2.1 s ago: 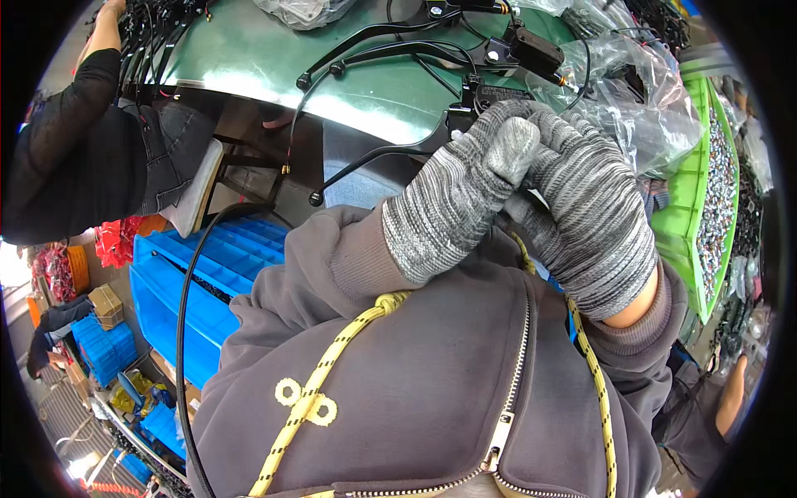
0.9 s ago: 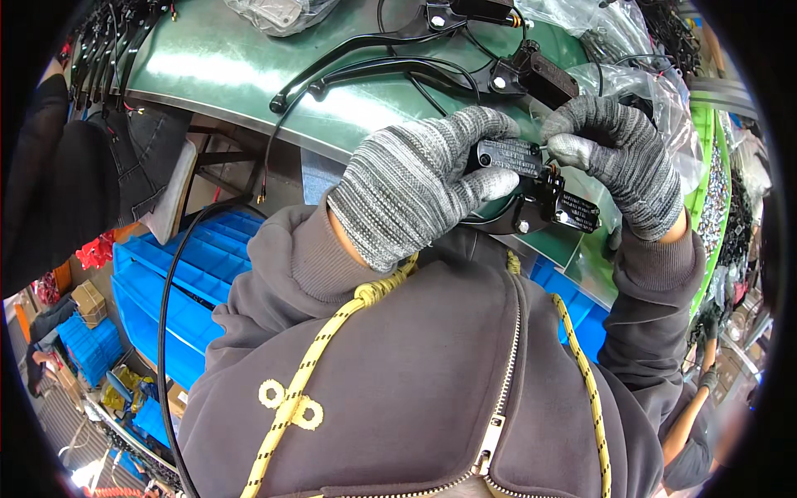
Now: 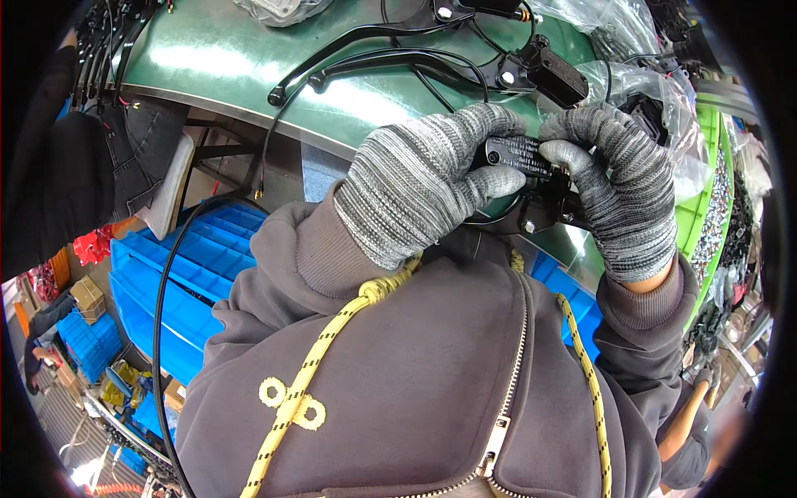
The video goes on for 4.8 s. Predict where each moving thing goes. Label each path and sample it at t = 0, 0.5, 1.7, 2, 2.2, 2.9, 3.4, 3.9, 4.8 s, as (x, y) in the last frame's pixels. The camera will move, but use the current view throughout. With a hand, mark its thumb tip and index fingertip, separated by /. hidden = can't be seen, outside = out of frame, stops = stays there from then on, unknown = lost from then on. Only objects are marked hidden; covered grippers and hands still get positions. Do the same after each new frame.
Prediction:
black brake lever assembly: (508, 154) (508, 154) (503, 170) (503, 170) (503, 170) (479, 149) (478, 148) (484, 146) (488, 146)
left hand: (503, 183)/(511, 125) (504, 182)/(509, 127) (487, 137)/(499, 115) (506, 131)/(525, 125) (483, 112)/(511, 125) (503, 183)/(498, 103) (514, 187)/(502, 109) (516, 183)/(502, 112) (513, 176)/(506, 105)
right hand: (553, 153)/(554, 127) (551, 156)/(550, 133) (508, 170)/(506, 122) (535, 143)/(535, 108) (516, 140)/(516, 99) (518, 159)/(504, 130) (519, 158)/(511, 128) (518, 159)/(514, 134) (525, 154)/(527, 133)

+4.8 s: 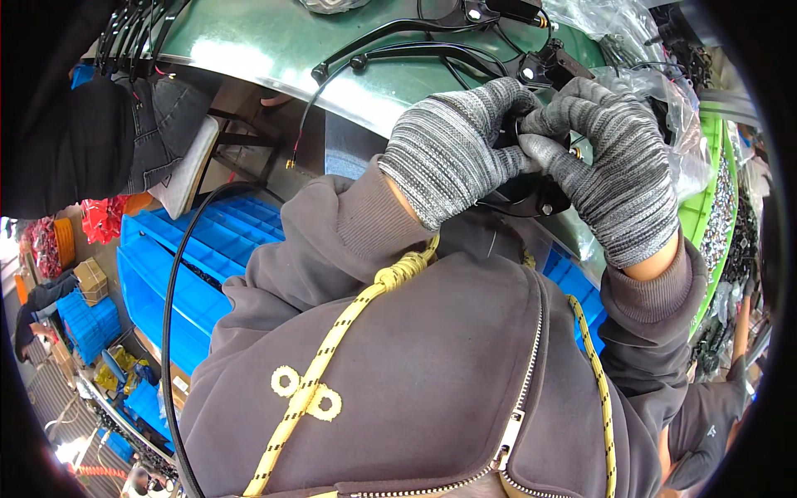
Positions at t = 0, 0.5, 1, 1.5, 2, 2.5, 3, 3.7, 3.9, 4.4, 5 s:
black brake lever assembly: (511, 131) (527, 135) stops
handful of small silver screws: hidden (465, 87) (512, 106) (533, 84) hidden hidden hidden hidden hidden hidden hidden
left hand: (532, 164)/(526, 99) outside/(504, 6) outside/(571, 38) outside/(588, 26) (560, 86)/(558, 55) (555, 94)/(551, 68) (546, 91)/(548, 68) stops
right hand: (543, 140)/(546, 120) (587, 107)/(584, 64) (538, 105)/(541, 77) (576, 70)/(575, 52) (599, 74)/(596, 63) (584, 80)/(578, 75) (577, 79)/(580, 73) (575, 81)/(577, 70) (578, 79)/(583, 72) (578, 79)/(581, 68) (584, 84)/(586, 76)

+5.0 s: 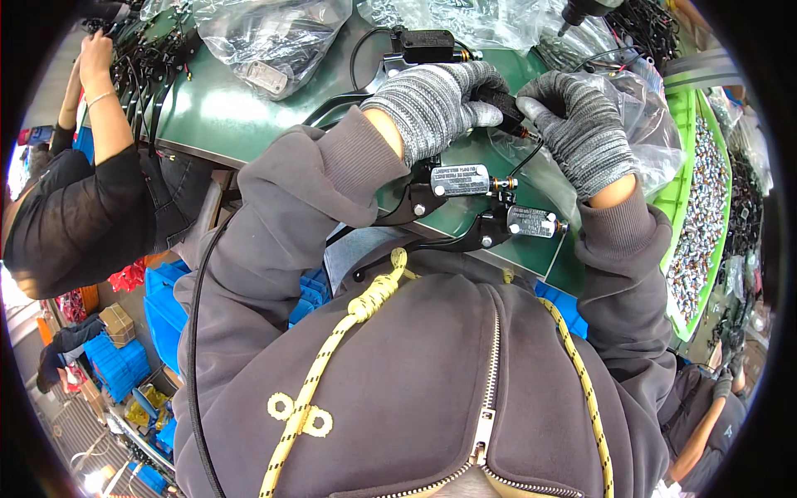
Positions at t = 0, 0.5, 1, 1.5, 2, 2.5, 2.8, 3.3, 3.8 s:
black brake lever assembly: (501, 106) (501, 108) (502, 106) (495, 113) (489, 107) (485, 102) stops
left hand: (487, 120)/(490, 94) (489, 119)/(492, 95) (487, 118)/(489, 89) (422, 13)/(488, 37) (413, 12)/(491, 30) (478, 116)/(479, 72) (480, 124)/(474, 74) (486, 126)/(475, 75) (489, 131)/(479, 79)
right hand: (523, 104)/(526, 95) (523, 108)/(526, 99) (528, 105)/(526, 91) (506, 54)/(502, 30) (458, 88)/(453, 68) (493, 100)/(492, 74) (487, 116)/(479, 90) (489, 101)/(492, 85) (489, 104)/(499, 89)

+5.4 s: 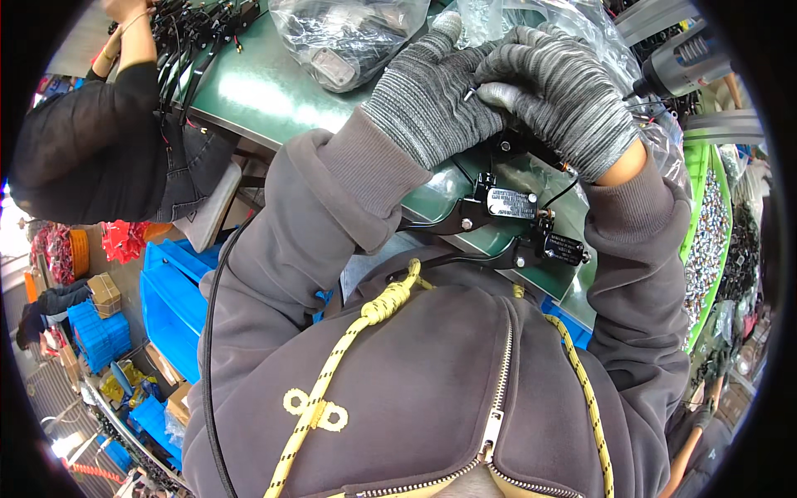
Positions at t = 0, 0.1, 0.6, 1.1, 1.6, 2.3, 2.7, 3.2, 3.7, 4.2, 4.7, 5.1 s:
pneumatic screwdriver: (685, 62) (685, 62) (685, 62) (685, 62) (685, 62) (685, 62) (685, 62) (685, 62) (685, 62) (685, 62) (685, 62) (660, 36)
black brake lever assembly: hidden hidden (492, 73) (488, 75) (487, 81) (487, 81) (487, 81) (477, 65) (467, 60) (468, 58) (468, 58) (490, 78)
left hand: (509, 73)/(527, 64) (504, 42)/(518, 38) (487, 86)/(478, 54) (491, 92)/(475, 60) (498, 65)/(482, 29) (403, 2)/(475, 5) outside (485, 92)/(469, 47) (488, 91)/(469, 52) (482, 86)/(468, 51) (484, 87)/(472, 51) (522, 52)/(513, 34)
right hand: (490, 99)/(485, 75) (498, 75)/(489, 62) (516, 63)/(517, 53) (510, 67)/(516, 62) (521, 59)/(526, 48) (477, 72)/(474, 50) (481, 60)/(480, 37) (480, 66)/(482, 57) (486, 68)/(488, 52) (481, 60)/(487, 46) (486, 67)/(484, 50) (574, 52)/(566, 29)

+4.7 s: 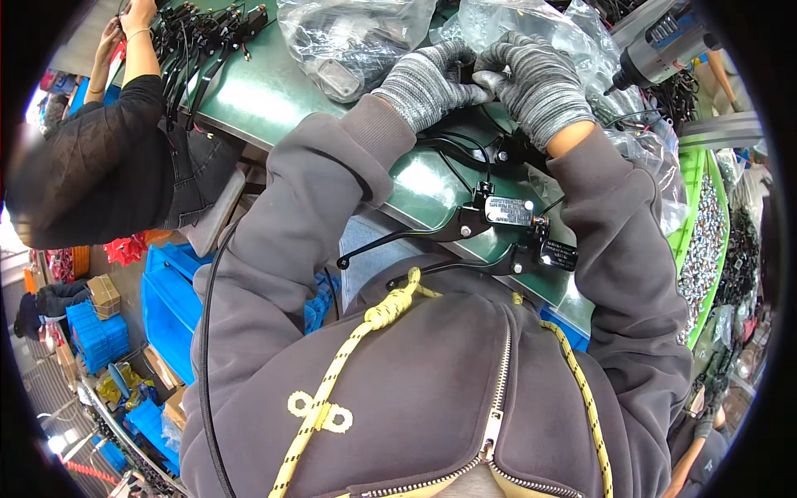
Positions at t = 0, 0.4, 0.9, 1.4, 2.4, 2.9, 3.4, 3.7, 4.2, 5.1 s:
pneumatic screwdriver: (663, 47) (649, 36) (628, 20) (601, 3) (670, 251) (655, 244) stops
black brake lever assembly: (468, 72) (489, 91) stops
left hand: (484, 100)/(472, 65) (519, 66)/(511, 49) (529, 44)/(526, 38) (528, 30)/(547, 33) (544, 268)/(543, 221) (553, 269)/(545, 225) (552, 270)/(549, 226) stops
right hand: (485, 80)/(484, 64) (569, 66)/(562, 43) unknown

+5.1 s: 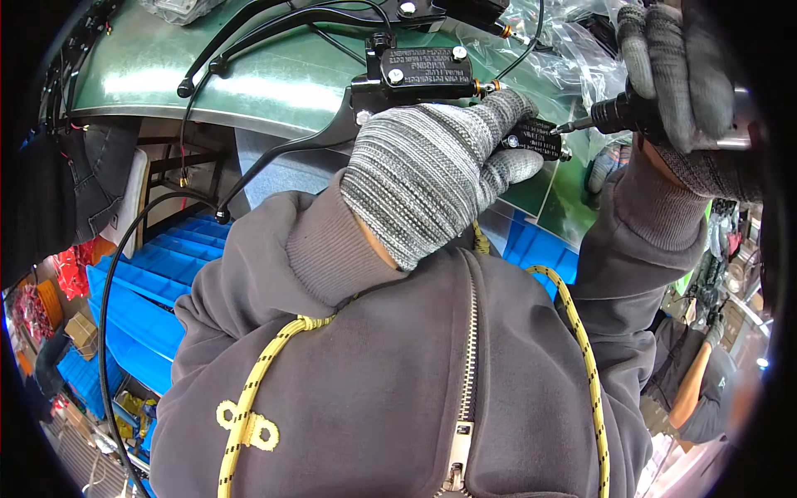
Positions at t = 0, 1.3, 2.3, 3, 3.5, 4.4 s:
pneumatic screwdriver: (673, 115) (677, 109) hidden (682, 81) (701, 116) (701, 130)
black brake lever assembly: (528, 137) (537, 137) (499, 132) (515, 130) (527, 138) (547, 159)
left hand: (525, 167)/(512, 109) (533, 163)/(520, 112) (509, 158)/(501, 108) (521, 160)/(503, 107) (531, 169)/(518, 112) (544, 185)/(540, 127)

